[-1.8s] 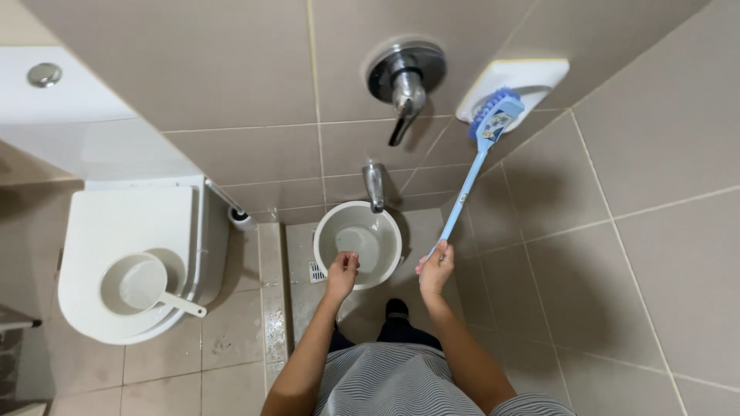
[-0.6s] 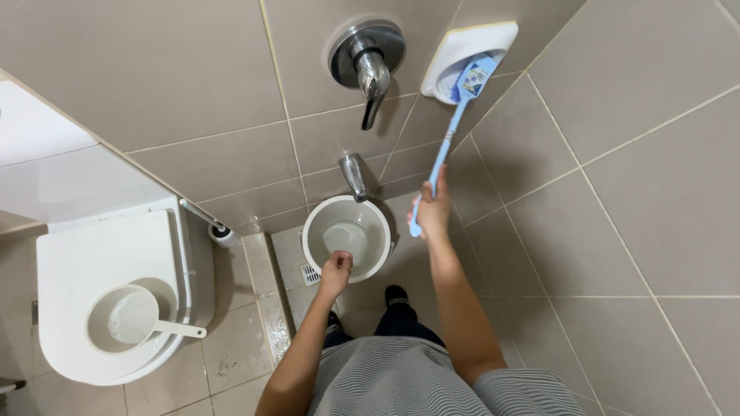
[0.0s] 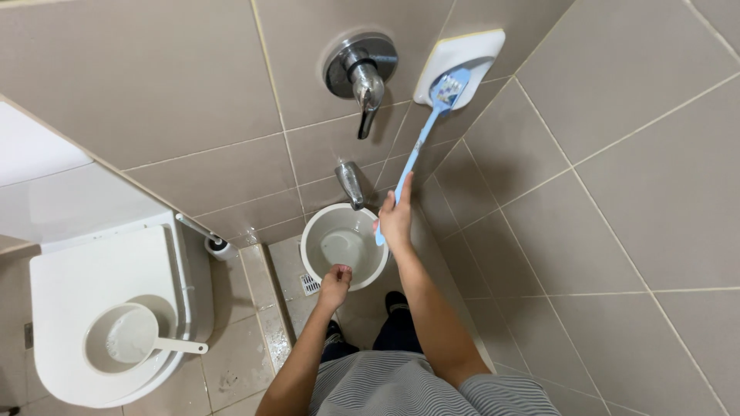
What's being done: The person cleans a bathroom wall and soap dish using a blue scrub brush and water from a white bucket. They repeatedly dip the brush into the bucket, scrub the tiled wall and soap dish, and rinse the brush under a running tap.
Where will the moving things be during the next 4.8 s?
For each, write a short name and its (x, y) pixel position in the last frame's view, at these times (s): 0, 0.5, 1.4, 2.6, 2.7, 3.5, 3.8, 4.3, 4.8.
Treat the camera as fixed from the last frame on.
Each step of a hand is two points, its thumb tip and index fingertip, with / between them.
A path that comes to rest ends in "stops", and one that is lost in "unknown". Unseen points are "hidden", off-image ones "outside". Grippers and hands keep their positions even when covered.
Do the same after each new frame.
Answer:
blue long-handled scrub brush: (423, 138) (331, 118) (284, 168) (244, 169) (244, 179) (217, 168) (249, 198) (245, 211) (183, 151)
left hand: (349, 268)/(349, 269) (332, 261)/(335, 263) (307, 263)/(312, 265) (284, 209)/(283, 197) (283, 212)/(289, 205) (242, 190)/(243, 204) (264, 218)/(265, 229) (266, 226)/(268, 237) (203, 170)/(211, 177)
right hand: (391, 194)/(416, 171) (357, 216)/(354, 208) (330, 213)/(342, 216) (297, 210)/(306, 214) (304, 225)/(310, 229) (316, 224)/(320, 222) (318, 227)/(323, 225) (315, 237)/(321, 238) (279, 236)/(271, 238)

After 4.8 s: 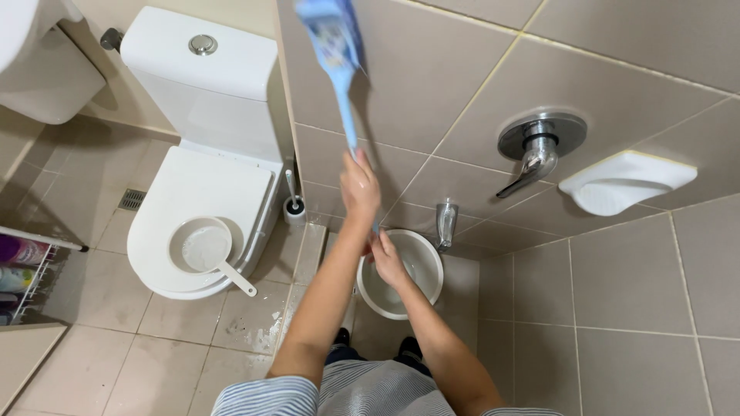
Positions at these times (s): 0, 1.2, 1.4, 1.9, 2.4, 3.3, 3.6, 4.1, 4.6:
blue long-handled scrub brush: (349, 125) (360, 166) (355, 162) (362, 164) (377, 171) (392, 164) (388, 150) (413, 177) (372, 191)
left hand: (361, 150)/(359, 158) (383, 187)/(379, 192) (379, 176)/(377, 183) (385, 181)/(381, 187) (397, 196)/(389, 204) (407, 192)/(397, 196) (405, 175)/(399, 182) (419, 203)/(406, 204) (393, 212)/(387, 219)
right hand: (374, 233)/(363, 230) (404, 240)/(407, 254) (406, 232)/(412, 246) (405, 238)/(405, 251) (407, 249)/(405, 263) (407, 248)/(405, 266) (407, 234)/(401, 244) (402, 251)/(398, 261) (405, 256)/(410, 271)

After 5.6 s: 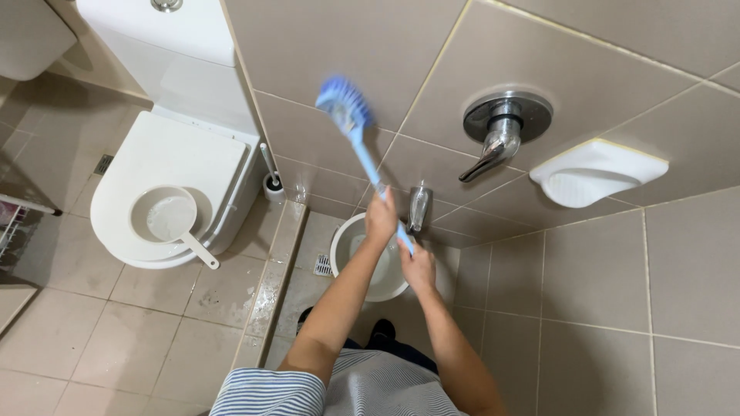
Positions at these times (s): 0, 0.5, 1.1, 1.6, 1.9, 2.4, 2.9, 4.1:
blue long-handled scrub brush: (368, 165) (337, 138) (326, 154) (359, 138) (311, 193) (216, 225) (203, 228) (214, 224)
left hand: (389, 187)/(388, 195) (389, 191)/(378, 189) (377, 201)/(364, 195) (394, 204)/(384, 194) (348, 235)/(340, 235) (253, 280)/(257, 280) (233, 297)/(238, 295) (245, 277)/(249, 273)
right hand: (399, 239)/(402, 245) (388, 217)/(389, 205) (381, 221)/(381, 217) (385, 225)/(390, 213) (349, 256)/(352, 253) (248, 238)/(255, 239) (234, 243)/(241, 244) (269, 253)/(267, 249)

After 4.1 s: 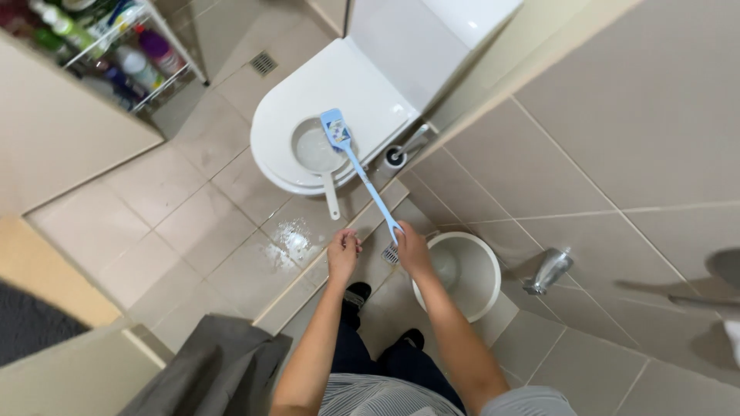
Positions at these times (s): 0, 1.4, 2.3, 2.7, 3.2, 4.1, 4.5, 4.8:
blue long-handled scrub brush: (362, 176) (569, 181) (523, 153) (517, 161) (514, 172) (574, 191) (563, 158) (497, 193)
left hand: (352, 234)/(356, 232) (560, 242)/(543, 240) (539, 212)/(531, 219) (525, 216)/(512, 220) (518, 227)/(505, 227) (551, 243)/(534, 235) (567, 217)/(552, 218) (508, 238)/(503, 249)
right hand: (395, 228)/(393, 224) (518, 271)/(523, 263) (513, 251)/(515, 242) (501, 255)/(502, 245) (496, 266)/(495, 258) (495, 258)/(491, 248) (524, 254)/(530, 244) (502, 283)/(503, 276)

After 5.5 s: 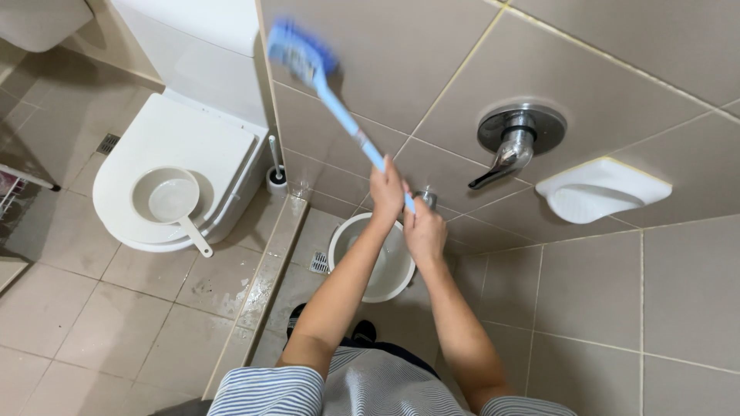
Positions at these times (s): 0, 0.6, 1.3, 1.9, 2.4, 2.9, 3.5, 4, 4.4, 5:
blue long-handled scrub brush: (350, 126) (377, 126) (437, 132) (453, 130) (462, 135) (460, 143) (456, 149) (475, 148) (417, 145) (380, 155)
left hand: (390, 157)/(396, 173) (415, 169)/(419, 183) (454, 188)/(446, 192) (465, 186)/(454, 190) (456, 193)/(442, 193) (453, 191)/(437, 189) (446, 196)/(431, 194) (457, 198)/(443, 197) (389, 170)/(373, 167) (358, 169)/(337, 170)
right hand: (408, 205)/(412, 209) (425, 221)/(425, 217) (451, 233)/(448, 230) (446, 229)/(443, 227) (426, 231)/(423, 229) (417, 226)/(412, 232) (412, 232)/(404, 231) (414, 227)/(407, 225) (371, 247)/(370, 249) (400, 223)/(401, 223)

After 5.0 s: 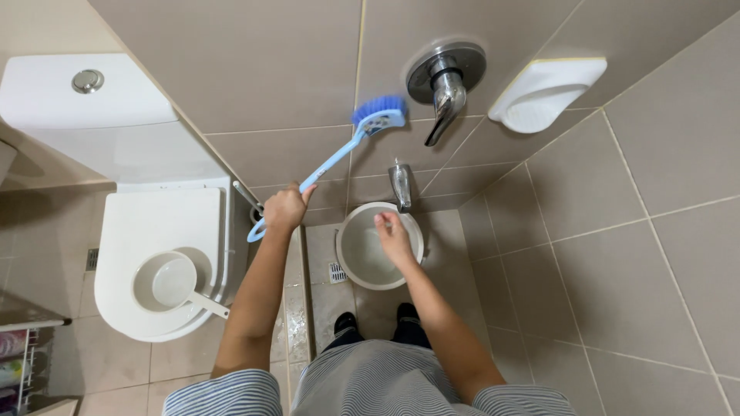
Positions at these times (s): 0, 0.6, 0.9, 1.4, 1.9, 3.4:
blue long-handled scrub brush: (330, 163) (344, 147) (337, 141) (358, 146) (368, 132) (377, 116)
left hand: (315, 185)/(296, 194) (329, 186)/(317, 193) (305, 200)/(294, 188) (281, 201)/(279, 197) (281, 207)/(281, 206) (284, 210)/(287, 210)
right hand: (376, 218)/(380, 216) (351, 97)/(398, 89) (348, 79)/(395, 71) (349, 101)/(389, 84) (395, 69)/(443, 69) (389, 46)/(443, 38)

